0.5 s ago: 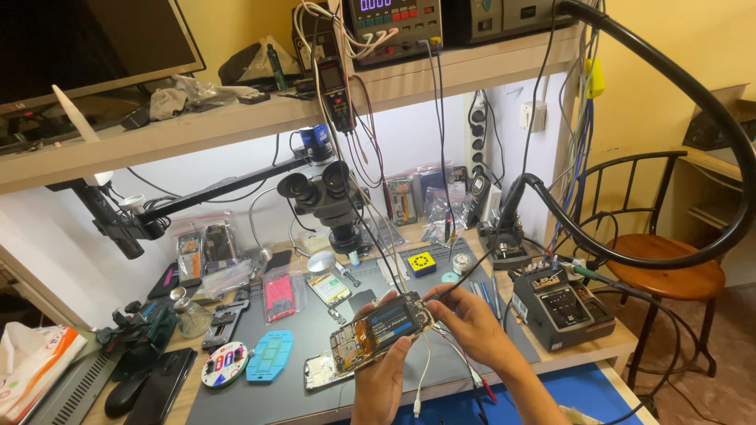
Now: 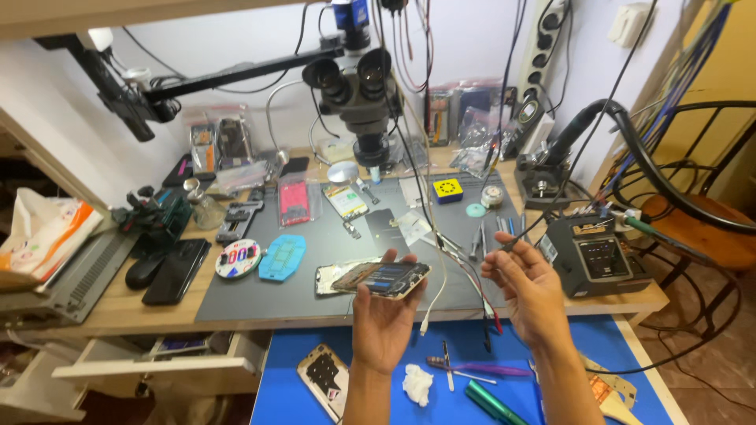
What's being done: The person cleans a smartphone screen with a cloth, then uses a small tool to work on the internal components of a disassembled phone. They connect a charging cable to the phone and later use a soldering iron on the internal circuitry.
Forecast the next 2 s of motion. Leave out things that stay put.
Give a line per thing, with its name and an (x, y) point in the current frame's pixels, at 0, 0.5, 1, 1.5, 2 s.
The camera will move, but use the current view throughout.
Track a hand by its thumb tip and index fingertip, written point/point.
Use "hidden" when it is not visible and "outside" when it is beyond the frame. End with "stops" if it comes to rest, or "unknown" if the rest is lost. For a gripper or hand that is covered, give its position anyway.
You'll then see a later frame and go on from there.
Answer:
disassembled phone with exposed battery: (380, 279) (388, 289) (484, 249) (470, 246) (444, 240)
black charging cable: (527, 230) (528, 236) (524, 231) (548, 243) (541, 250)
left hand: (363, 286)/(394, 252) (374, 293)/(404, 261) (487, 249)/(508, 241) (457, 229)/(494, 238) (431, 221)/(472, 228)
right hand: (500, 256)/(499, 238) (512, 269)/(504, 277) (520, 295)/(515, 282) (541, 275)/(528, 310) (504, 280)/(501, 273)

